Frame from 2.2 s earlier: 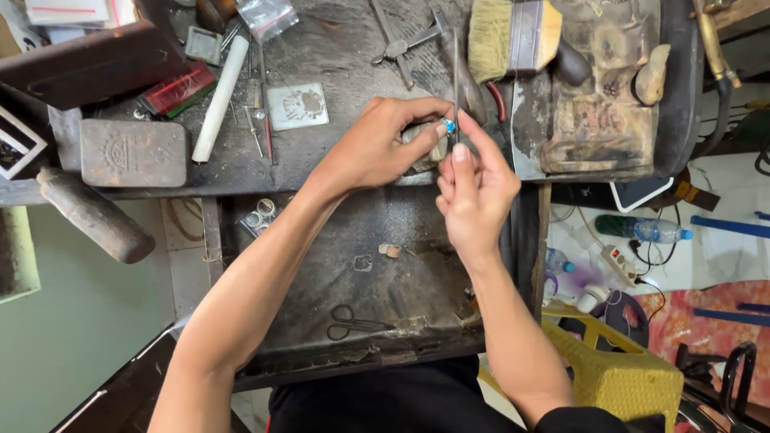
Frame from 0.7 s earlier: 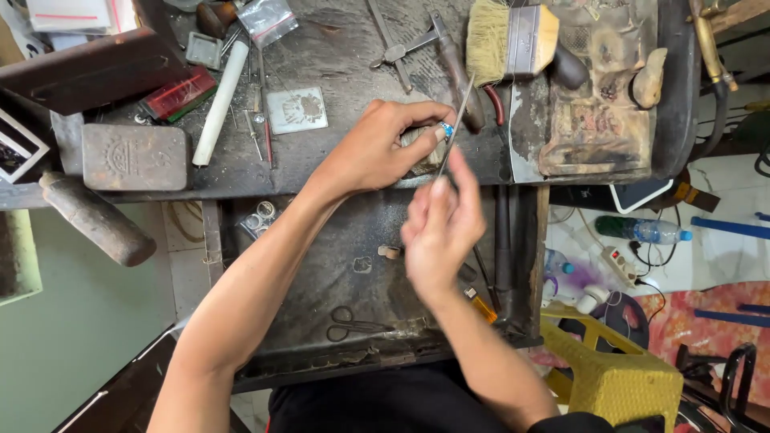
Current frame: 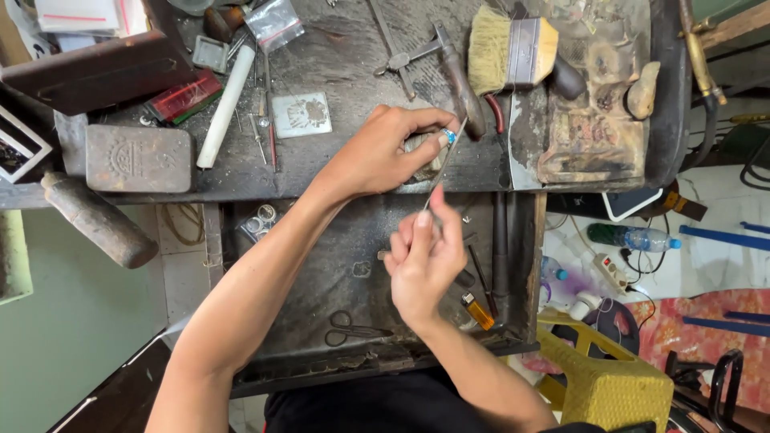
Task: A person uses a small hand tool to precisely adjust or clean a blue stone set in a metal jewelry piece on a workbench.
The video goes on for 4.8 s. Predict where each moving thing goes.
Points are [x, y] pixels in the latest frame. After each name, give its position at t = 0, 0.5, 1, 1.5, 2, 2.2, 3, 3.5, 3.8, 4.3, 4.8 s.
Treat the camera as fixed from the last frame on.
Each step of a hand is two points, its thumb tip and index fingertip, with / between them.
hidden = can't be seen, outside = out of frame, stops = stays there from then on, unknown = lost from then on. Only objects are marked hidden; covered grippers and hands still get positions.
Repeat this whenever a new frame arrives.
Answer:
slim metal hand file: [445, 164] [462, 119] [457, 124] [458, 155] [459, 135] [457, 125] [456, 144] [458, 132] [455, 141] [444, 159] [459, 128]
right hand: [427, 217]/[433, 187] [458, 173]/[450, 154] [464, 181]/[455, 163] [466, 207]/[458, 190] [477, 180]/[462, 171] [478, 171]/[463, 157] [465, 201]/[458, 183] [450, 186]/[444, 170] [438, 191]/[440, 166] [425, 207]/[431, 182] [450, 173]/[450, 154]

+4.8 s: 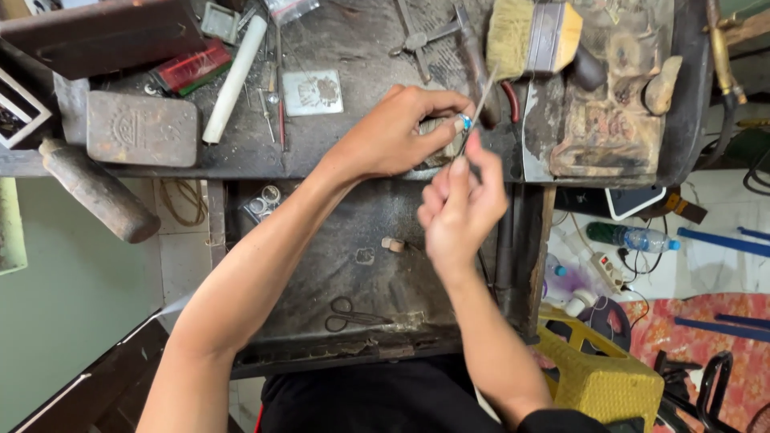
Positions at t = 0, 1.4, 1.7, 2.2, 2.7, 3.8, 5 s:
slim metal hand file: [476, 114] [472, 135] [473, 136] [474, 135] [471, 105] [478, 105] [474, 125]
right hand: [464, 161]/[465, 141] [475, 188]/[466, 181] [478, 188]/[469, 178] [490, 183]/[479, 172] [489, 147]/[476, 133] [471, 160]/[466, 145] [454, 169]/[462, 151]

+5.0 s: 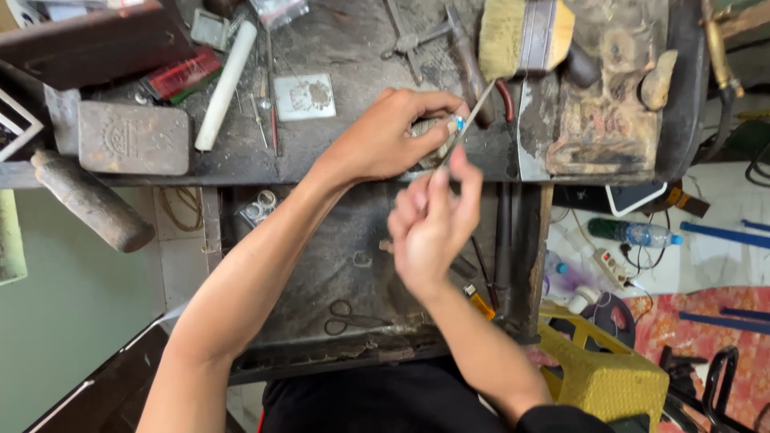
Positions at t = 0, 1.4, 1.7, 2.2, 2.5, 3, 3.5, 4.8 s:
slim metal hand file: [467, 125] [468, 95] [467, 108] [463, 96] [464, 113] [462, 102] [465, 138] [459, 145]
right hand: [448, 170]/[456, 151] [470, 151]/[465, 140] [473, 162]/[465, 153] [478, 149]/[470, 137] [478, 162]/[469, 151] [480, 149]/[465, 137] [472, 189]/[464, 172] [450, 201]/[446, 185]

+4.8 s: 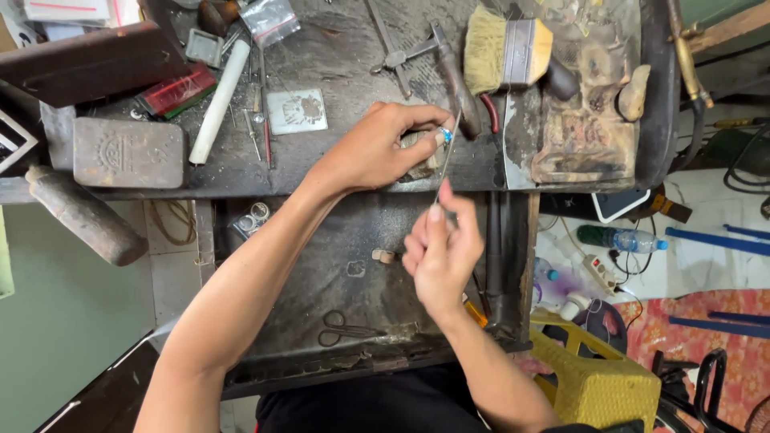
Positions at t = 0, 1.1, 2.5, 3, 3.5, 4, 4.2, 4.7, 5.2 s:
silver ring with blue stone: [445, 136] [444, 137] [447, 138] [443, 129] [433, 127] [433, 127] [432, 128] stops
slim metal hand file: [448, 156] [452, 158] [482, 113] [459, 130] [459, 130] [456, 139] [460, 145] [432, 159] [428, 156]
left hand: [441, 136]/[463, 126] [438, 139]/[459, 130] [440, 145]/[456, 125] [444, 141]/[450, 107] [444, 138]/[441, 113] [447, 140]/[433, 118] [448, 140]/[433, 127] [431, 137]/[431, 126] [429, 135]/[426, 137]
right hand: [440, 211]/[436, 195] [455, 208]/[448, 198] [491, 166]/[480, 132] [467, 181]/[467, 149] [466, 182]/[465, 151] [459, 192]/[464, 155] [455, 205]/[464, 166] [422, 215]/[433, 178] [418, 212]/[420, 184]

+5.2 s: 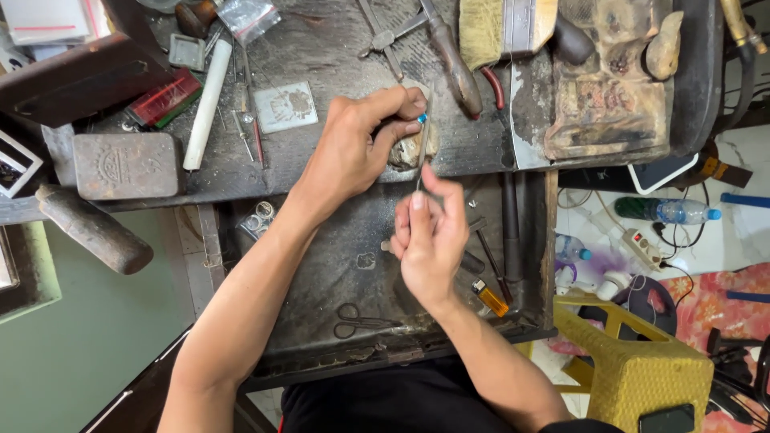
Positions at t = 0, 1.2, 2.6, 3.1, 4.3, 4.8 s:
slim metal hand file: [425, 142] [423, 132] [431, 98] [424, 125] [426, 142] [425, 100]
left hand: [421, 120]/[418, 122] [407, 120]/[412, 121] [417, 123]/[415, 129] [418, 121]/[410, 129] [408, 125]/[402, 128] [418, 122]/[412, 124]
right hand: [419, 201]/[419, 172] [405, 196]/[399, 190] [417, 167]/[409, 152] [417, 180]/[405, 176] [428, 196]/[417, 197] [431, 160]/[417, 148]

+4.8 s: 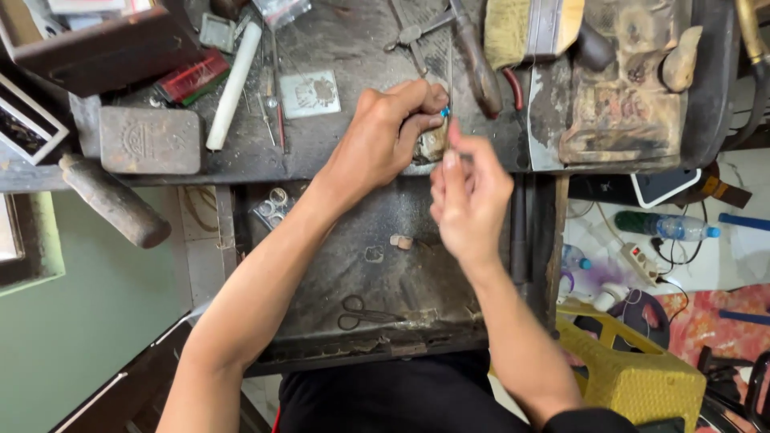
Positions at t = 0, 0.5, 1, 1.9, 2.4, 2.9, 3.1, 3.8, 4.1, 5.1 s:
slim metal hand file: [450, 96] [452, 109] [439, 135] [440, 134] [448, 120] [450, 97] [481, 91] [472, 140] [467, 126] [482, 107]
left hand: [442, 117]/[437, 119] [444, 117]/[441, 120] [427, 113]/[430, 116] [440, 116]/[432, 122] [442, 117]/[432, 122] [429, 114]/[427, 120] [444, 111]/[445, 107] [455, 111]/[462, 106] stops
right hand: [452, 156]/[439, 143] [440, 171]/[430, 162] [416, 188]/[417, 165] [426, 188]/[420, 175] [441, 175]/[431, 166] [452, 152]/[440, 156] [486, 155]/[495, 117] [489, 182]/[486, 161] [484, 168]/[481, 145] [498, 157]/[490, 134]

